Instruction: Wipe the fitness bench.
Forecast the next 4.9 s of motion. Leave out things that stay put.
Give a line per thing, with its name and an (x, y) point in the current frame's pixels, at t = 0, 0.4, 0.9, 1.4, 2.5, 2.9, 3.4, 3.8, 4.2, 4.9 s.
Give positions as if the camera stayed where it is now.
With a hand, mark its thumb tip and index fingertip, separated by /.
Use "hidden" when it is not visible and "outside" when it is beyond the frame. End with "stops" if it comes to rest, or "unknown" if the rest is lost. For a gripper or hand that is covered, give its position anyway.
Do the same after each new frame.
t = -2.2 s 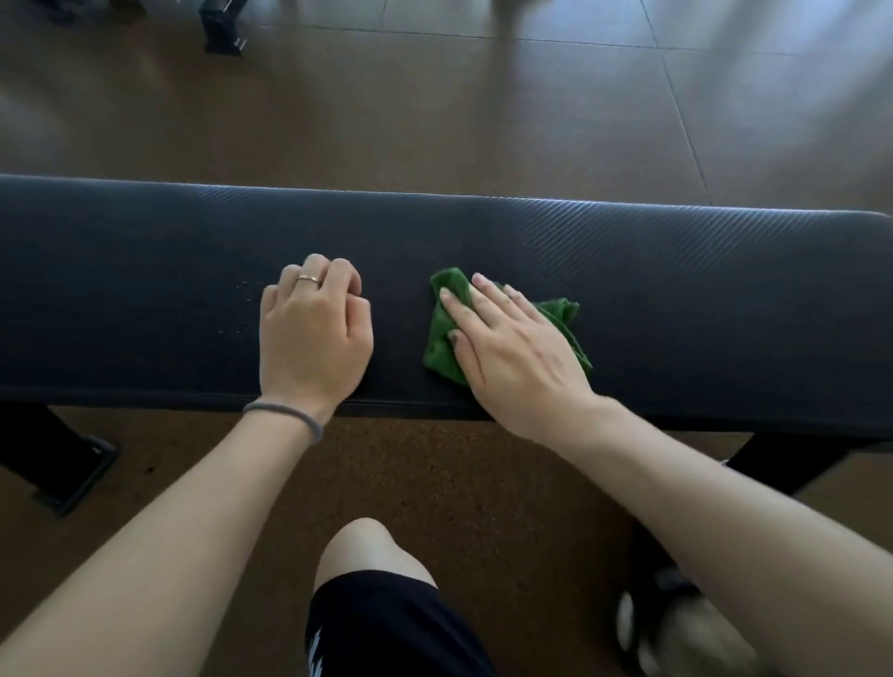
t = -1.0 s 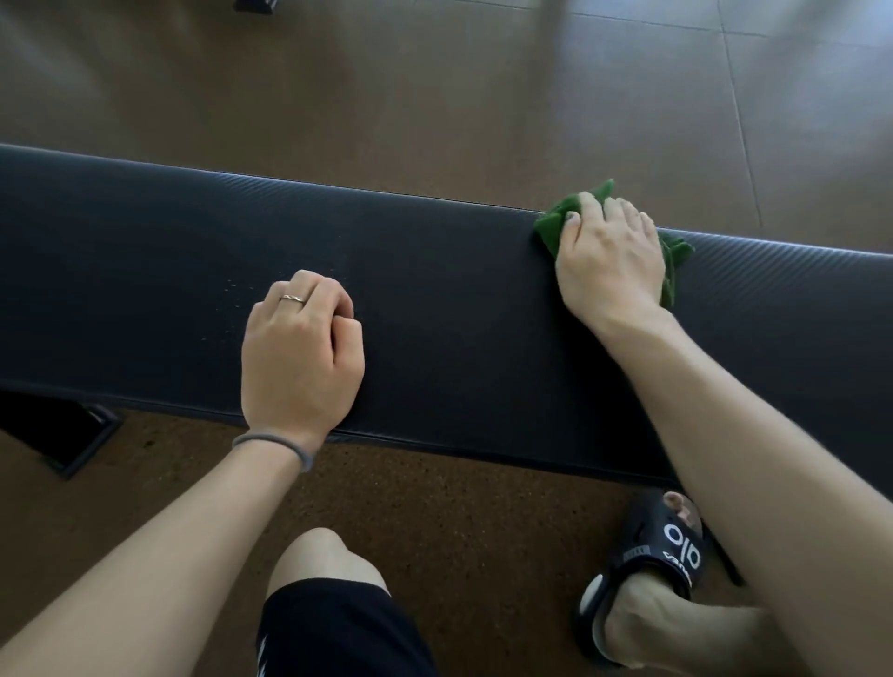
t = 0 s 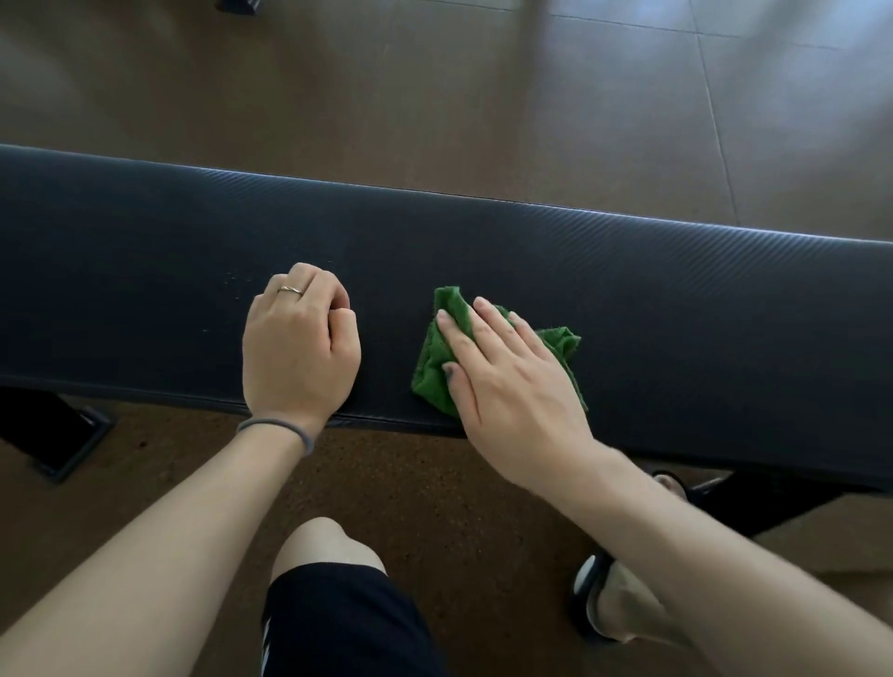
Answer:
green towel: (491, 353) (468, 343) (421, 329) (365, 293) (303, 288) (250, 214) (354, 212) (408, 202) (274, 176) (262, 198)
left hand: (330, 306)/(341, 316) (328, 306)/(338, 316) (263, 282)/(278, 290) (210, 299)/(228, 302) (193, 303)/(218, 312) (194, 302)/(216, 313) (199, 295)/(217, 318) (203, 297)/(224, 320) (199, 297)/(223, 317) (81, 310)/(88, 291)
right hand: (455, 348)/(452, 302) (434, 356)/(433, 309) (383, 336)/(382, 288) (315, 296)/(311, 252) (260, 301)/(248, 274) (206, 219)/(198, 194) (313, 204)/(314, 185) (389, 192)/(391, 178) (238, 163)/(258, 173) (217, 201)/(220, 172)

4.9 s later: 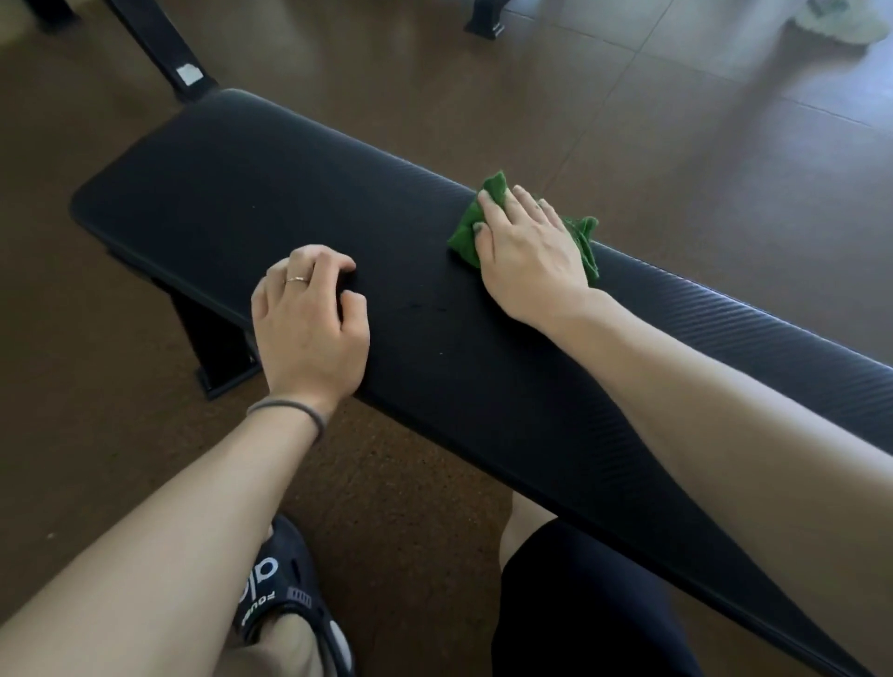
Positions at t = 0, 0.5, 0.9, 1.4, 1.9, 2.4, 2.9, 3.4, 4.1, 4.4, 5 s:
green towel: (519, 235) (460, 286) (475, 392) (438, 332) (488, 219) (522, 217) (481, 304) (405, 304) (301, 277) (314, 250) (303, 197)
left hand: (343, 294)/(348, 275) (333, 297)/(345, 273) (329, 297)/(347, 274) (323, 299)/(344, 271) (323, 298)/(342, 271) (328, 300)/(342, 275) (332, 302)/(344, 279) (269, 266)/(287, 261) (202, 208)/(213, 218) (206, 215)/(214, 220) (196, 203)/(214, 214)
right hand: (483, 227)/(488, 197) (417, 275)/(414, 241) (433, 396)/(424, 347) (397, 339)/(398, 298) (475, 215)/(475, 195) (499, 195)/(501, 201) (434, 297)/(433, 255) (359, 299)/(377, 257) (254, 277)/(281, 236) (273, 235)/(293, 202) (255, 180)/(282, 161)

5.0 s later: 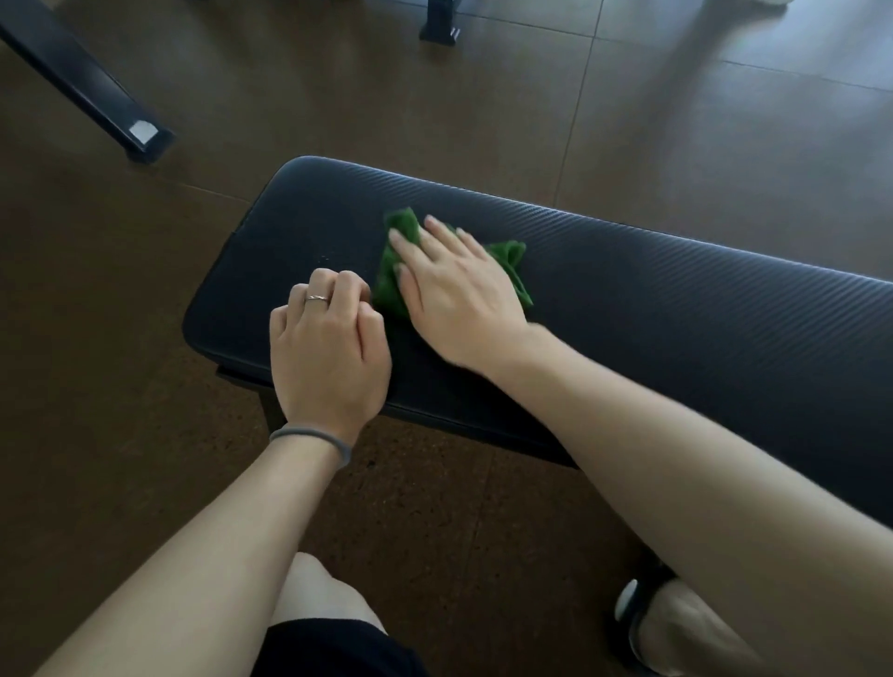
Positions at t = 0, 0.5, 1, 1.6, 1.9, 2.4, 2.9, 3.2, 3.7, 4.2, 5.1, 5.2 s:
green towel: (446, 268) (628, 239) (485, 321) (448, 362) (395, 302) (366, 350) (308, 260) (314, 263) (422, 193) (365, 182) (293, 271) (284, 306)
left hand: (354, 304)/(362, 310) (359, 307)/(365, 314) (354, 308)/(365, 316) (244, 282)/(239, 263) (216, 290)/(206, 261) (209, 291)/(204, 261) (203, 289)/(205, 262) (207, 292)/(207, 265) (205, 293)/(205, 268) (212, 293)/(208, 270) (176, 293)/(206, 278) (150, 308)/(206, 298)
right hand: (405, 263)/(404, 232) (602, 225)/(599, 220) (445, 326)/(433, 283) (404, 376)/(395, 323) (347, 302)/(343, 260) (322, 372)/(303, 323) (277, 285)/(267, 251) (263, 277)/(245, 252) (412, 189)/(412, 179) (351, 170)/(354, 165) (253, 301)/(237, 267) (240, 344)/(219, 306)

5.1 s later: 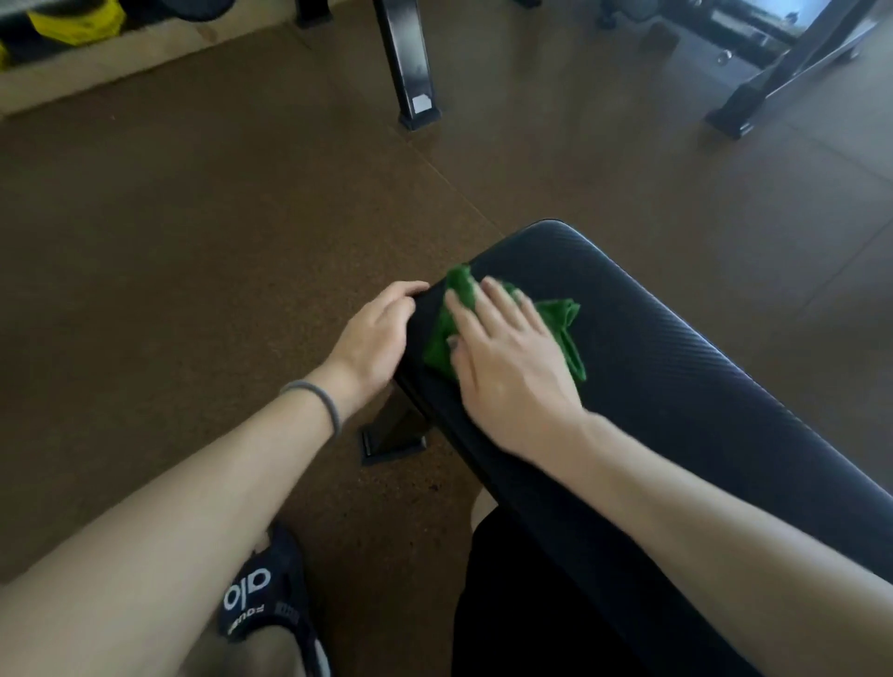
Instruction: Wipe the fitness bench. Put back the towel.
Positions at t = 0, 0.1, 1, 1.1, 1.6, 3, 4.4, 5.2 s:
green towel: (500, 329) (476, 359) (426, 329) (419, 308) (544, 283) (491, 370) hidden hidden
left hand: (399, 292)/(423, 286) (373, 292)/(413, 301) (338, 294)/(393, 312) (333, 292)/(390, 306) (405, 303)/(424, 301) (391, 296)/(446, 310) unknown
right hand: (456, 340)/(455, 296) (427, 374)/(425, 324) (375, 354)/(374, 327) (368, 309)/(383, 316) (518, 299)/(529, 269) (452, 375)/(456, 330) unknown

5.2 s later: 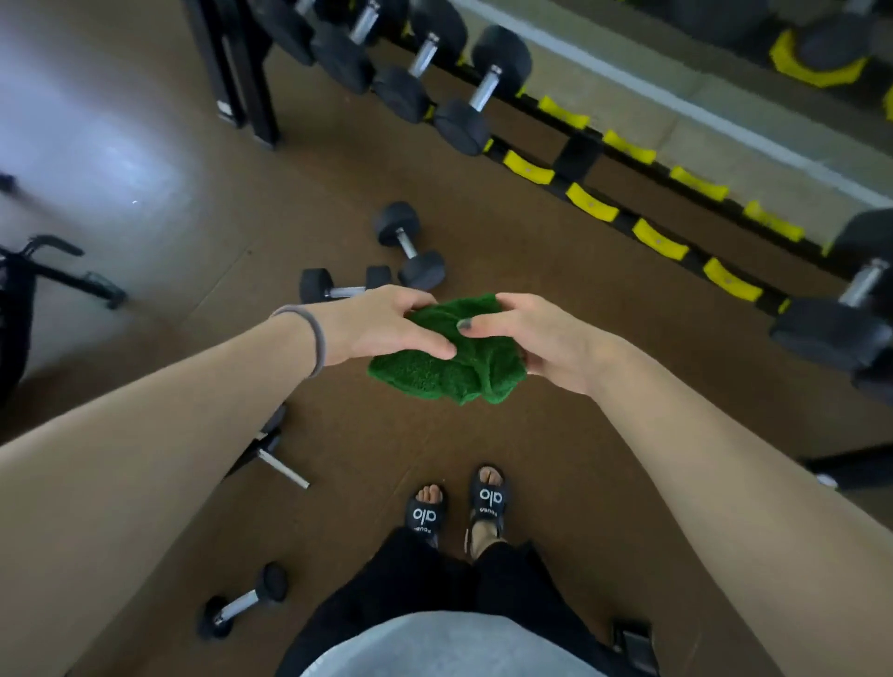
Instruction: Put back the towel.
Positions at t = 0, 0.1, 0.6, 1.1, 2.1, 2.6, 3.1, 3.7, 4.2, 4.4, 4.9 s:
green towel: (453, 352) (427, 322) (217, 229) (117, 102) outside outside outside outside outside outside outside
left hand: (456, 346)/(453, 325) (435, 328)/(431, 307) (192, 223)/(195, 210) (82, 91)/(89, 88) outside outside outside outside outside outside outside
right hand: (458, 323)/(452, 315) (429, 296)/(422, 289) (210, 191)/(218, 192) (114, 81)/(127, 78) outside outside outside outside outside outside outside

